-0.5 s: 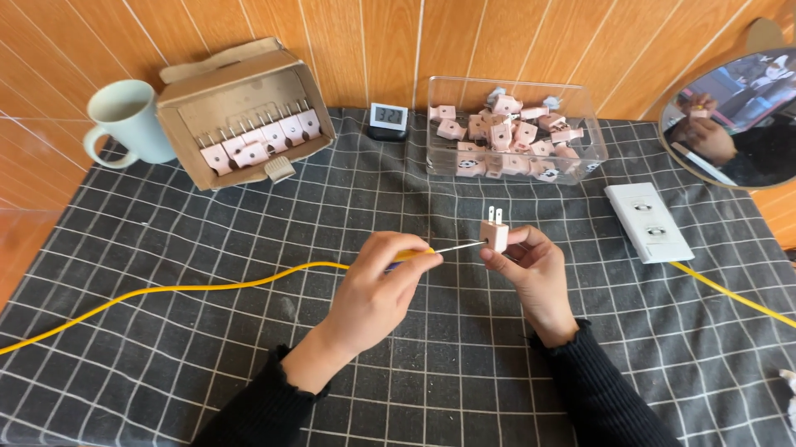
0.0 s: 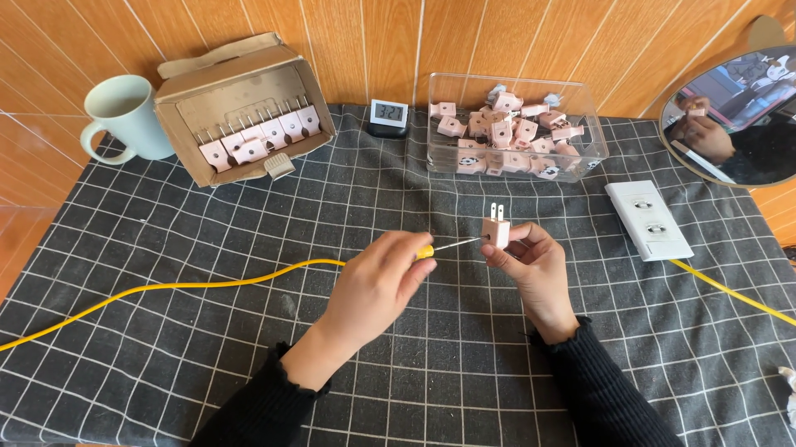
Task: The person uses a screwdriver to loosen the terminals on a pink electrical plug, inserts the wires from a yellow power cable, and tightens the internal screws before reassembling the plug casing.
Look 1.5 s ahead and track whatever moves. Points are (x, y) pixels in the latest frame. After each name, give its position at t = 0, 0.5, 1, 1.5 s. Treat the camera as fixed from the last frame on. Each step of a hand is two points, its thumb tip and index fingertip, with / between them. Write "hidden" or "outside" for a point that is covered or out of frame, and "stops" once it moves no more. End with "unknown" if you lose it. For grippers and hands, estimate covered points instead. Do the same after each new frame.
pink electrical plug: (496, 231) (498, 228) (493, 231) (453, 276)
yellow-handled screwdriver: (425, 251) (426, 248) (423, 278) hidden
left hand: (424, 257)/(430, 242) (424, 255)/(430, 239) (413, 288)/(422, 273) (440, 287)/(454, 249)
right hand: (481, 248)/(498, 244) (485, 242)/(501, 238) (496, 233)/(492, 233) (456, 275)/(449, 267)

